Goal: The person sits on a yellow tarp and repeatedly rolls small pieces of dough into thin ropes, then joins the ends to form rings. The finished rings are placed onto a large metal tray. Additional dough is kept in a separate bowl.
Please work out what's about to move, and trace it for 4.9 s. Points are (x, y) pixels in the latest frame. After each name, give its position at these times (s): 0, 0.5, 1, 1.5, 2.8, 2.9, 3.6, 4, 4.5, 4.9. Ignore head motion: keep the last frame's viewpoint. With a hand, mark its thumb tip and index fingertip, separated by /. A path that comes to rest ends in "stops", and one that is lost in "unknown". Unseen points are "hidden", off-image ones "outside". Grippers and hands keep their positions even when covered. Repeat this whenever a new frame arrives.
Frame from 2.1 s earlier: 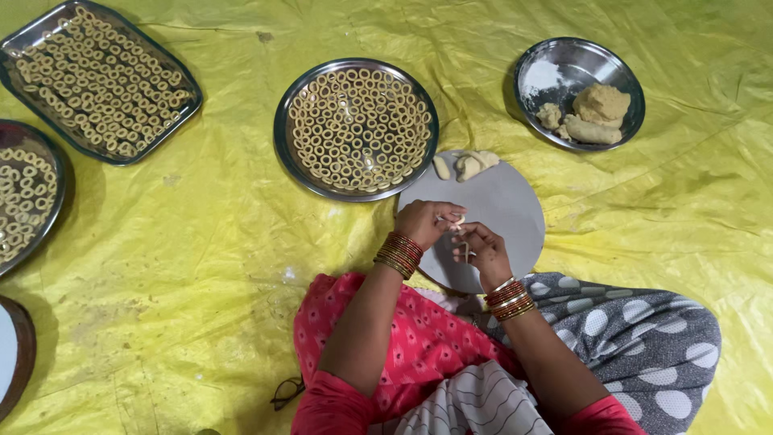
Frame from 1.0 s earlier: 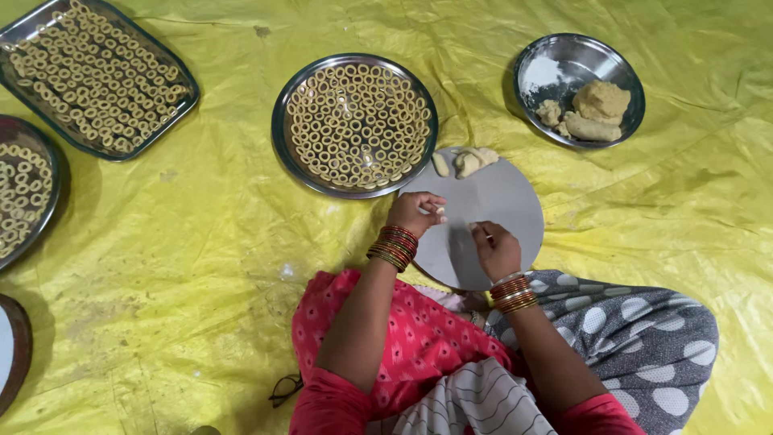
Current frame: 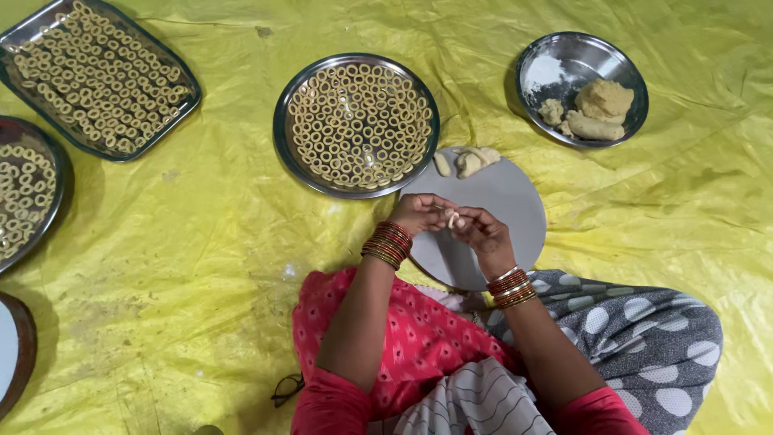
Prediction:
small dough ring: (453, 220) (454, 226) (450, 229) (449, 233) (376, 167) (368, 167) (356, 178) (352, 177) hidden hidden
left hand: (449, 214)/(454, 208) (445, 225)/(454, 207) (446, 227)/(454, 210) (446, 229)/(454, 212) (296, 167)/(280, 161) (292, 168)/(277, 162) (297, 162)/(286, 155) (302, 162)/(293, 154) (327, 153)/(318, 145) (409, 181)/(414, 170)
right hand: (461, 221)/(457, 212) (467, 223)/(462, 217) (462, 231)/(455, 224) (459, 232)/(453, 219) (384, 168)/(381, 150) (377, 170)/(368, 153) (365, 185)/(356, 168) (361, 184)/(352, 169) (430, 176)/(428, 169) (471, 243)/(477, 235)

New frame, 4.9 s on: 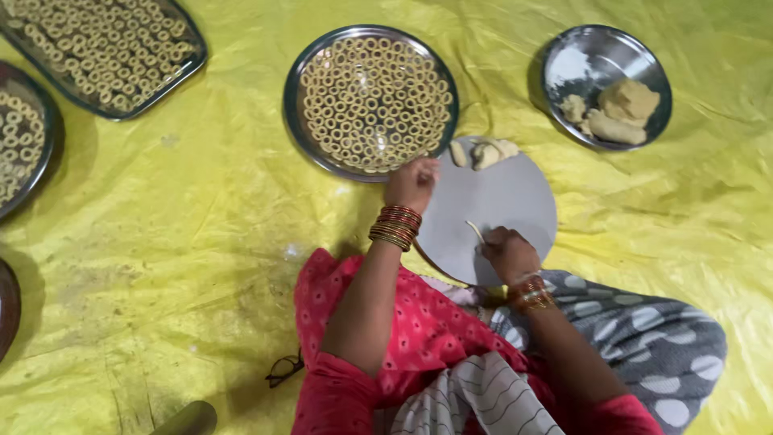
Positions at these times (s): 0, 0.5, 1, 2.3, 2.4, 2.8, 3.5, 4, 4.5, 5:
thin dough strand: (477, 232) (477, 234) (492, 228) (493, 221) (494, 222) (491, 228) (476, 217) (476, 220) (480, 224) (436, 182)
left hand: (428, 176)/(435, 166) (455, 229)/(469, 210) (472, 236)/(486, 223) (485, 225)/(499, 209) (487, 225)/(499, 212) (484, 230)/(502, 215) (476, 220)/(475, 197) (472, 220)/(476, 200) (472, 213)/(478, 199) (339, 138)/(334, 133)
right hand: (482, 246)/(489, 238) (487, 244)/(487, 241) (515, 227)/(510, 222) (500, 236)/(506, 215) (499, 236)/(505, 215) (499, 237)/(502, 218) (500, 241)/(501, 224) (498, 239)/(502, 224) (490, 224)/(481, 219) (449, 189)/(440, 180)

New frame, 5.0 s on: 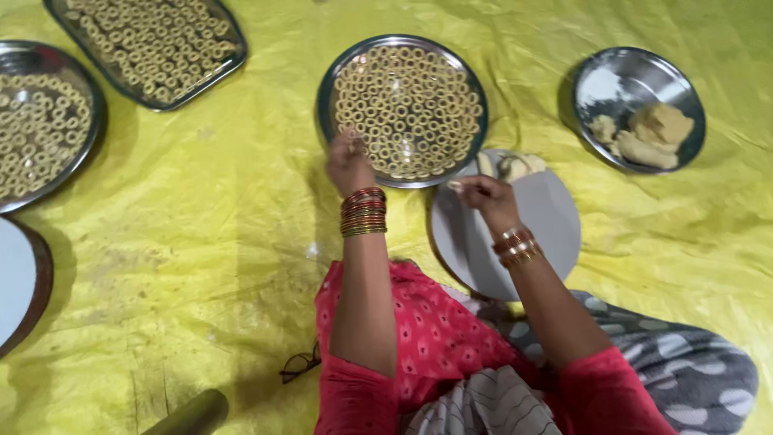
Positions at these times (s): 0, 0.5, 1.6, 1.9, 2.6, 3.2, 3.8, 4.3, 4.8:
thin dough strand: (455, 185) (389, 165) hidden hidden hidden hidden hidden hidden hidden
small elongated dough piece: (525, 161) (525, 161) (525, 161) (525, 161) (503, 207) (491, 257) (476, 237) (474, 222) (470, 227)
left hand: (361, 134)/(356, 129) (321, 141)/(310, 127) (388, 175)/(386, 153) (394, 174)/(383, 160) (403, 176)/(393, 154) (411, 179)/(398, 160) (414, 174)/(400, 155) (408, 165)/(395, 141) (410, 155)/(392, 134)
right hand: (467, 192)/(459, 183) (392, 168)/(390, 161) (522, 216)/(521, 208) (533, 214)/(535, 202) (528, 208)/(532, 210) (502, 259)/(505, 256) (492, 243)/(489, 232) (463, 215)/(504, 196) (459, 234)/(491, 204)

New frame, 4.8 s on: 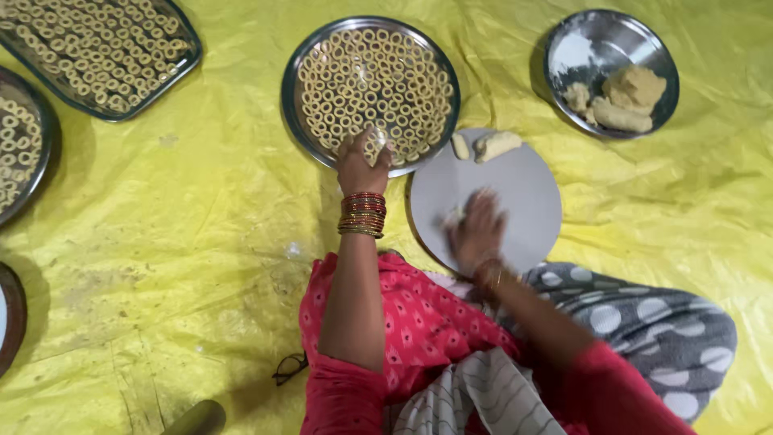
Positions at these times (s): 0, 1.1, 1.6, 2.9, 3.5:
small elongated dough piece: (459, 215) (468, 200) (469, 203) (443, 198) (411, 233)
left hand: (390, 147)/(369, 127) (396, 158)/(380, 141) (397, 158)/(380, 141) (404, 160)/(387, 141) (404, 162)/(387, 142)
right hand: (448, 223)/(479, 190) (462, 198)/(505, 169) (458, 204)/(503, 171) (433, 195)/(477, 168) (407, 228)/(440, 189)

